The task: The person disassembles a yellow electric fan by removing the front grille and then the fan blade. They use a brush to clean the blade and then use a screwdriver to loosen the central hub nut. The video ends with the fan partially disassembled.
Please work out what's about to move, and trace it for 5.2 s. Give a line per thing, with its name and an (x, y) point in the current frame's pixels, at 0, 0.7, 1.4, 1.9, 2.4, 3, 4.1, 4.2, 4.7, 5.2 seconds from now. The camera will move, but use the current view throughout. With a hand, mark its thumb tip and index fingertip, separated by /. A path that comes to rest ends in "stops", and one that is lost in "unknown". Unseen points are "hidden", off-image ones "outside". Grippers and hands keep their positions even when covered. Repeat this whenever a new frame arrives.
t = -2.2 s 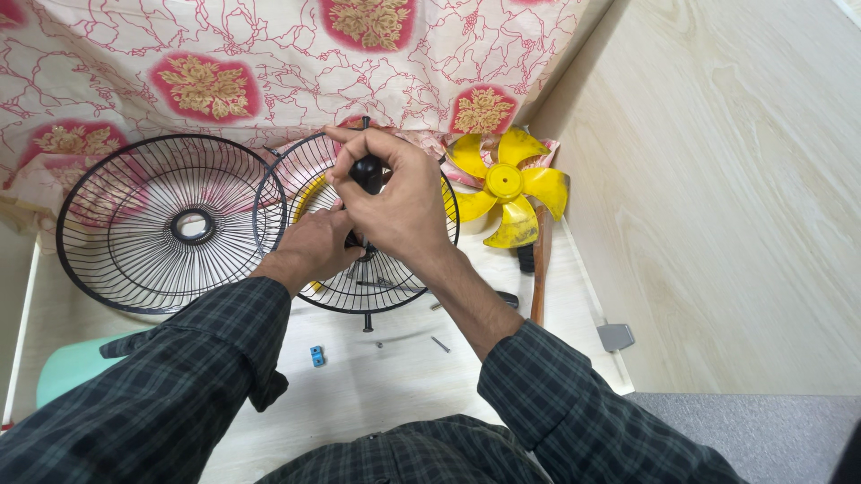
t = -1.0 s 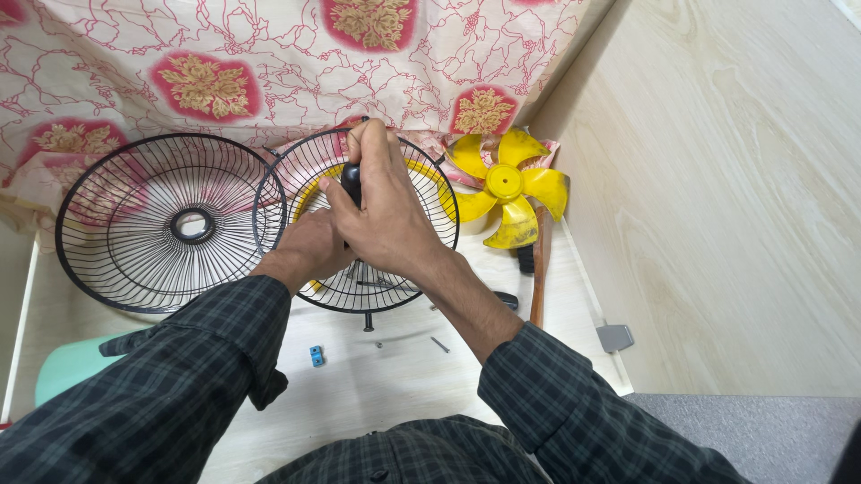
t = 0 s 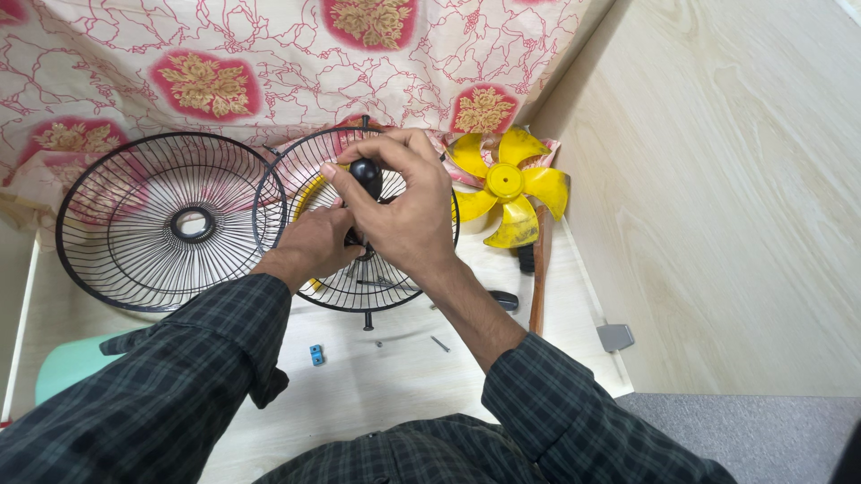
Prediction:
black-handled screwdriver: (365, 180) (358, 188) (415, 197) (392, 240) (387, 230) stops
left hand: (360, 256)/(352, 231) (362, 250)/(343, 218) (364, 246)/(368, 235) (370, 250)/(364, 246) stops
right hand: (331, 171)/(347, 150) (335, 206)/(350, 194) (394, 208)/(395, 205) (382, 252)/(381, 243) (382, 243)/(382, 220) (380, 252)/(372, 236) (380, 252)/(375, 235) (381, 251)/(372, 235) (377, 248)/(374, 232) (378, 245)/(375, 236)

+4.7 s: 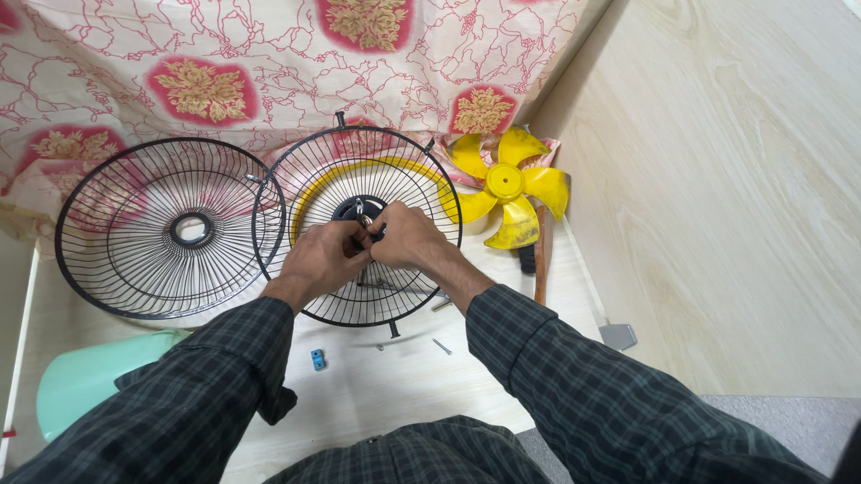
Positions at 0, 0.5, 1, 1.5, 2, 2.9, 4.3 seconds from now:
black-handled screwdriver: (378, 234) (377, 231) (376, 233) (377, 231) (376, 233) (381, 231) (398, 160)
right hand: (373, 252)/(370, 236) (373, 249)/(371, 240) (372, 250)/(366, 243) (372, 249)/(371, 245) (373, 250)/(369, 242) (376, 250)/(368, 238) (373, 165)/(386, 144)

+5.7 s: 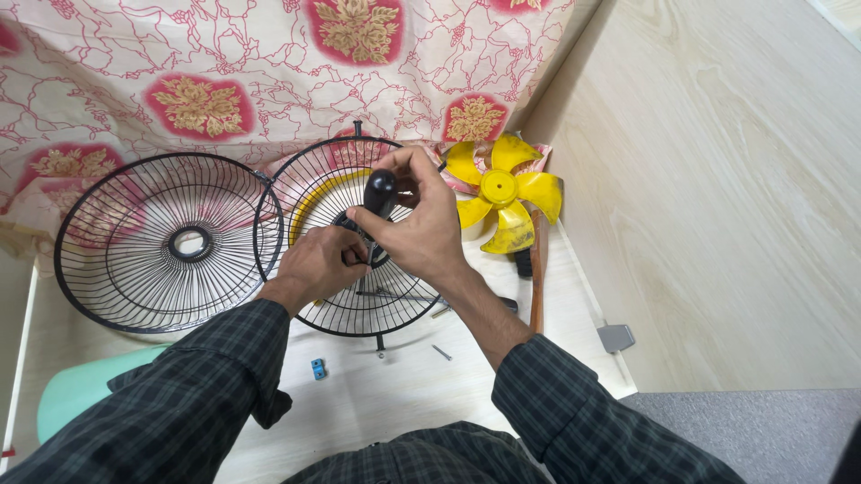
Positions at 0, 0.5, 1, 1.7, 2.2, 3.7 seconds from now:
black-handled screwdriver: (379, 199) (385, 201) (369, 200) (391, 192) (388, 215) (377, 232)
right hand: (349, 211)/(377, 168) (367, 217)/(369, 192) (350, 215)/(375, 179) (374, 201)/(378, 169) (381, 232)/(392, 231) (368, 245)/(388, 256)

